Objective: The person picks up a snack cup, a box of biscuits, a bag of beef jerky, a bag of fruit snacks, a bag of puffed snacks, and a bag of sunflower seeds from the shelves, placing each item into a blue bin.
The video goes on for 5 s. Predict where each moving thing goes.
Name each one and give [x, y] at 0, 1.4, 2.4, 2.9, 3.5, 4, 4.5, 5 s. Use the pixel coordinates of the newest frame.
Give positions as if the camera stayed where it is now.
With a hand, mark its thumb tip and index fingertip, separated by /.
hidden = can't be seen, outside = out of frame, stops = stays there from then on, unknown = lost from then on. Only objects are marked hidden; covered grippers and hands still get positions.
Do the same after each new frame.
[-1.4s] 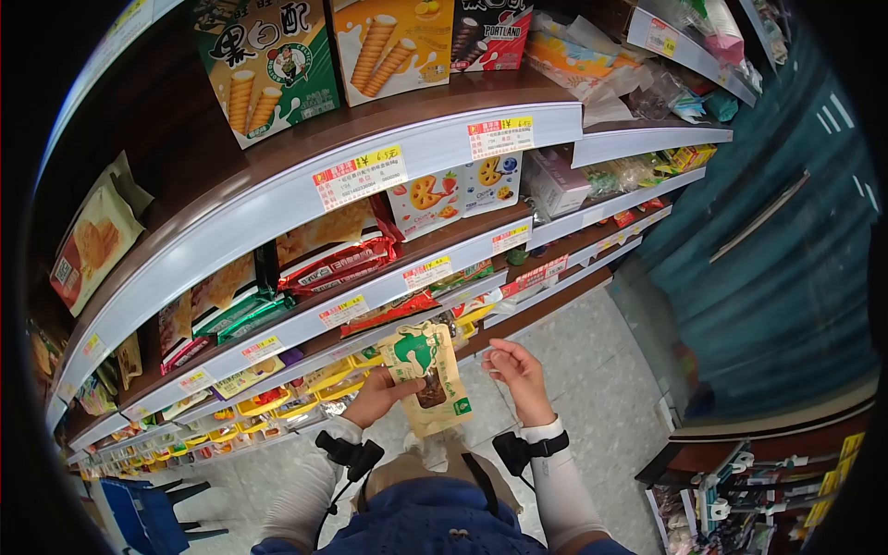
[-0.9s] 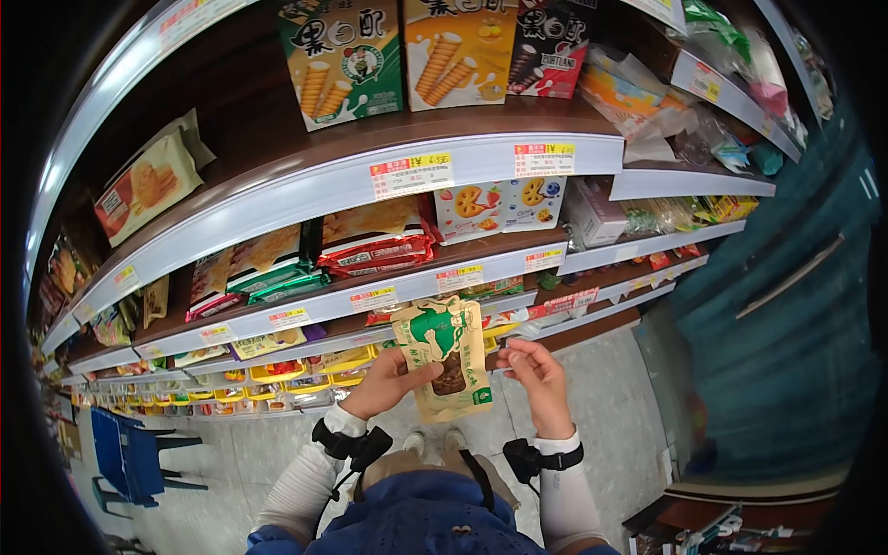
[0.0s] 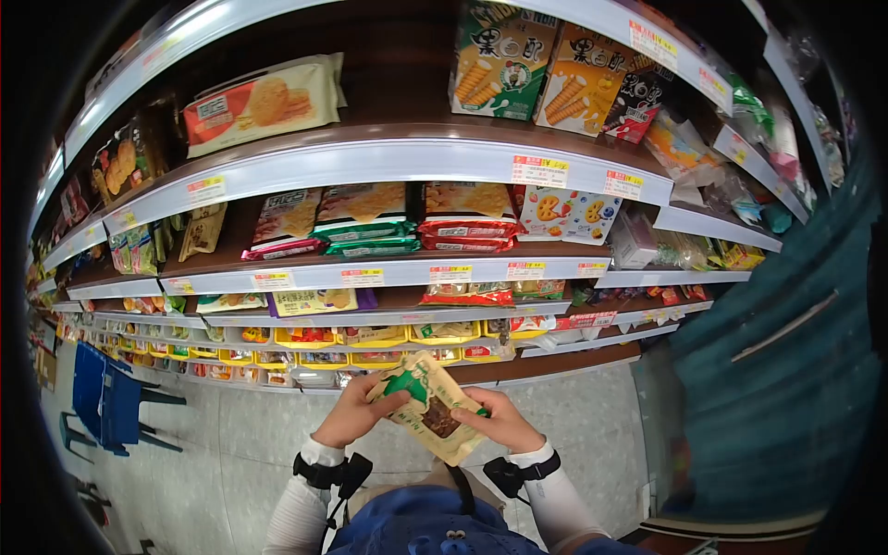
beige and green beef jerky bag: [431, 407] [83, 389] [65, 393] [63, 387] [82, 400] [92, 400] [86, 403] hidden
left hand: [405, 398]/[410, 386] [109, 400]/[114, 395] [83, 388]/[87, 385] [78, 390]/[80, 384] [99, 405]/[101, 401] [115, 409]/[118, 404] [114, 399]/[116, 395] unknown
right hand: [456, 413]/[448, 399] [129, 402]/[132, 390] [97, 414]/[103, 404] [85, 404]/[89, 394] [93, 419]/[98, 411] [96, 418]/[101, 414] [85, 415]/[88, 413] unknown

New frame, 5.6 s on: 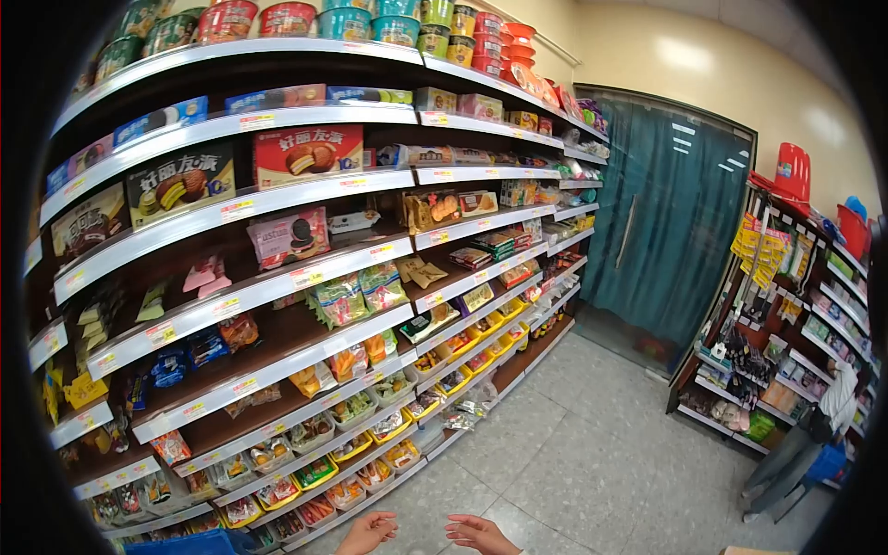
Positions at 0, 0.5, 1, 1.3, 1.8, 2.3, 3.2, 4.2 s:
left hand: [390, 524]/[391, 516] [421, 450]/[424, 445] [455, 395]/[456, 395] [491, 365]/[492, 365] [539, 336]/[540, 336] [551, 312]/[551, 311] [551, 268]/[551, 269] [556, 244]/[553, 244]
right hand: [459, 526]/[451, 518] [482, 451]/[476, 449] [506, 398]/[501, 398] [534, 371]/[529, 372] [574, 338]/[569, 339] [586, 324]/[581, 325] [573, 280]/[570, 281] [561, 238]/[556, 238]

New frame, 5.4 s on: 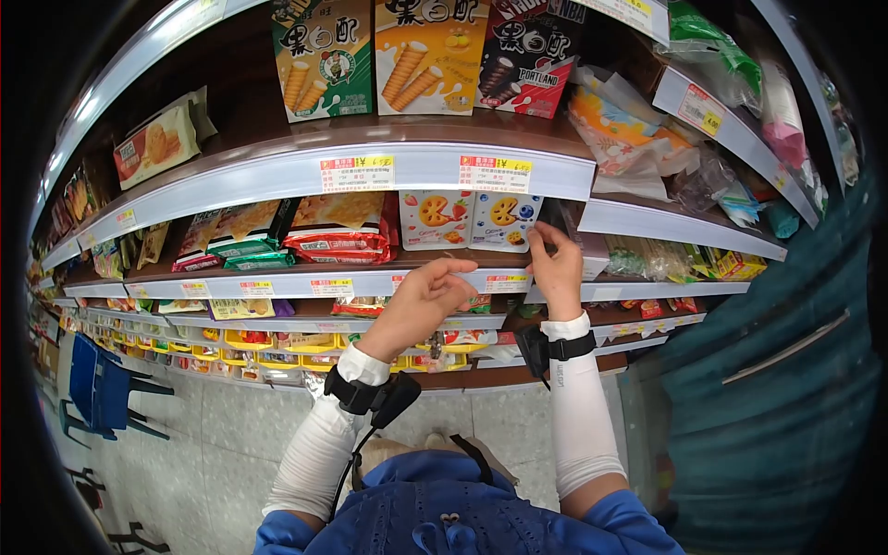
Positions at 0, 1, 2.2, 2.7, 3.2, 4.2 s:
white blueberry fruit snack bag: [505, 219] [527, 231] [521, 290] [515, 295] [490, 328] [214, 445]
left hand: [467, 289]/[474, 269] [487, 275]/[476, 244] [493, 313]/[481, 295] [496, 329]/[483, 297] [465, 340]/[465, 327] [207, 460]/[207, 434]
right hand: [533, 232]/[535, 227] [554, 249]/[553, 248] [555, 324]/[553, 320] [556, 328]/[550, 327] [527, 342]/[521, 341] [237, 466]/[243, 462]

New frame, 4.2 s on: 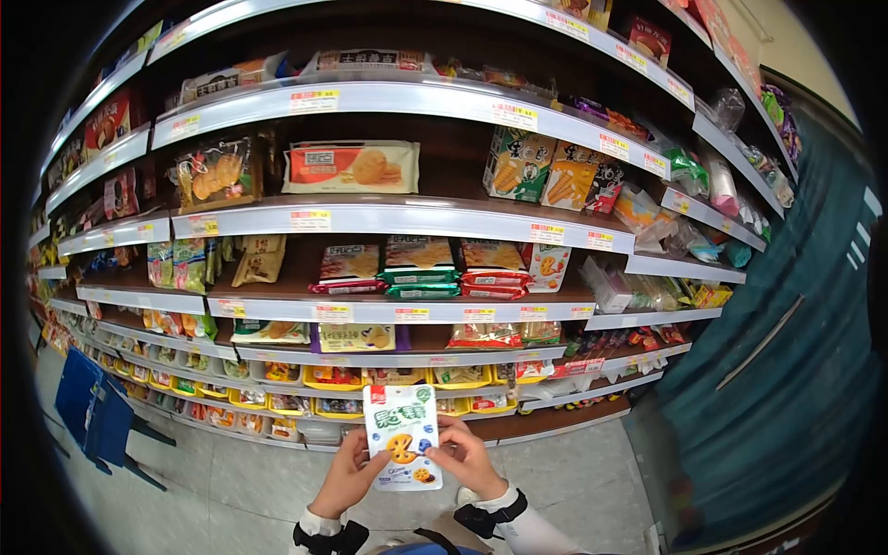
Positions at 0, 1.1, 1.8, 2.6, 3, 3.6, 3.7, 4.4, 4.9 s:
white blueberry fruit snack bag: [402, 437] [178, 390] [108, 397] [72, 405] [69, 392] [71, 407] [75, 412] [98, 423] [99, 420]
left hand: [391, 455]/[381, 434] [166, 402]/[167, 386] [98, 402]/[100, 392] [68, 409]/[69, 403] [64, 393]/[66, 387] [66, 403]/[68, 400] [69, 406]/[72, 404] [93, 417]/[96, 418] [91, 420]/[95, 419]
right hand: [430, 452]/[434, 448] [184, 394]/[190, 392] [103, 403]/[108, 401] [72, 407]/[74, 403] [68, 393]/[70, 390] [70, 408]/[74, 407] [74, 410]/[78, 411] [95, 419]/[99, 420] [91, 423]/[100, 425]

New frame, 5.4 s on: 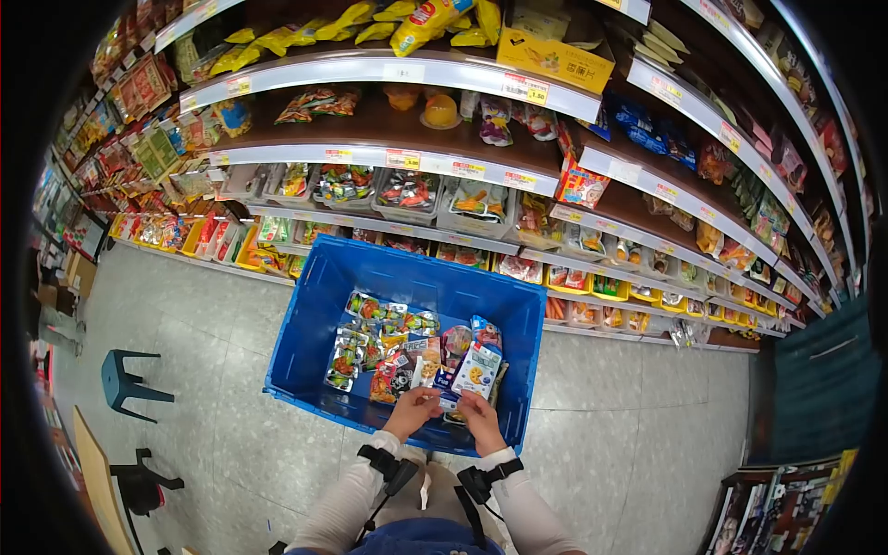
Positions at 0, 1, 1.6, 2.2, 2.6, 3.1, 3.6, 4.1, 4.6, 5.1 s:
small white, green and orange snack pouch: hidden [466, 198] [466, 198] [466, 198] [468, 195] [457, 236] [418, 325] [414, 339] [411, 324] [407, 306]
left hand: [437, 399]/[438, 394] [311, 386]/[320, 377] [381, 264]/[391, 260] [431, 222]/[438, 222] [437, 213]/[441, 218] [456, 242]/[459, 244] [414, 340]/[415, 336] [407, 356]/[407, 356] [427, 306]/[430, 305] [463, 208]/[468, 211]
right hand: [460, 405]/[462, 392] [333, 415]/[338, 406] [435, 273]/[439, 266] [474, 207]/[491, 205] [487, 199]/[487, 200] [482, 275]/[480, 272] [420, 345]/[427, 334] [423, 354]/[428, 350] [439, 309]/[441, 305] [490, 213]/[493, 208]

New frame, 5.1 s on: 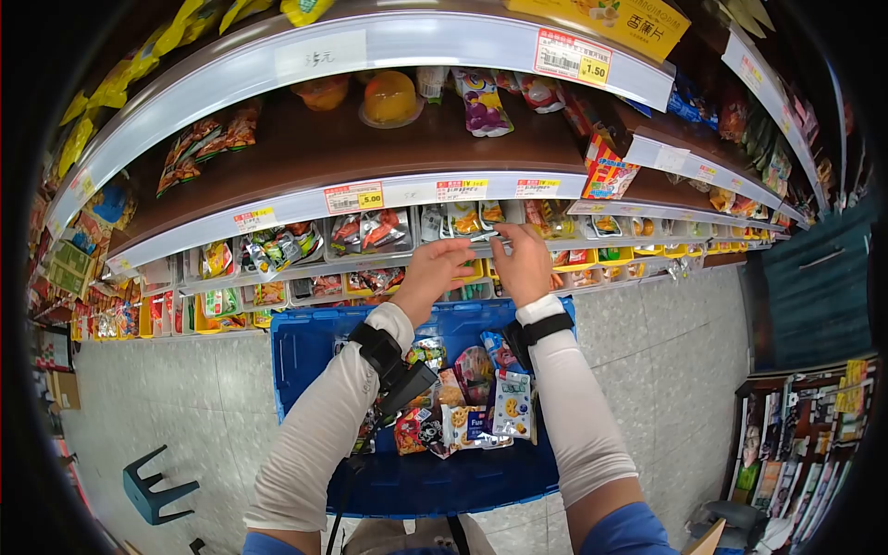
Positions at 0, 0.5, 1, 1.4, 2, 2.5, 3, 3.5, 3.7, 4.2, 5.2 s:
small white, green and orange snack pouch: [463, 219] [463, 219] [478, 222] [477, 229] [455, 346] [429, 393] [421, 381] [421, 381] hidden hidden hidden
left hand: [467, 251]/[470, 246] [484, 254]/[481, 252] [478, 239]/[472, 242] [479, 228]/[481, 242] [445, 380]/[451, 369] [422, 415]/[422, 407] [412, 420]/[409, 413] [374, 452]/[378, 437] [306, 487]/[313, 473] [163, 490]/[163, 479] [109, 410]/[112, 401]
right hand: [500, 240]/[501, 230] [503, 232]/[499, 217] [506, 217]/[509, 213] [490, 259]/[493, 253] [463, 370]/[468, 351] [433, 403]/[433, 390] [435, 411]/[439, 401] [390, 447]/[388, 433] [342, 474]/[344, 459] [207, 495]/[205, 483] [155, 396]/[155, 388]

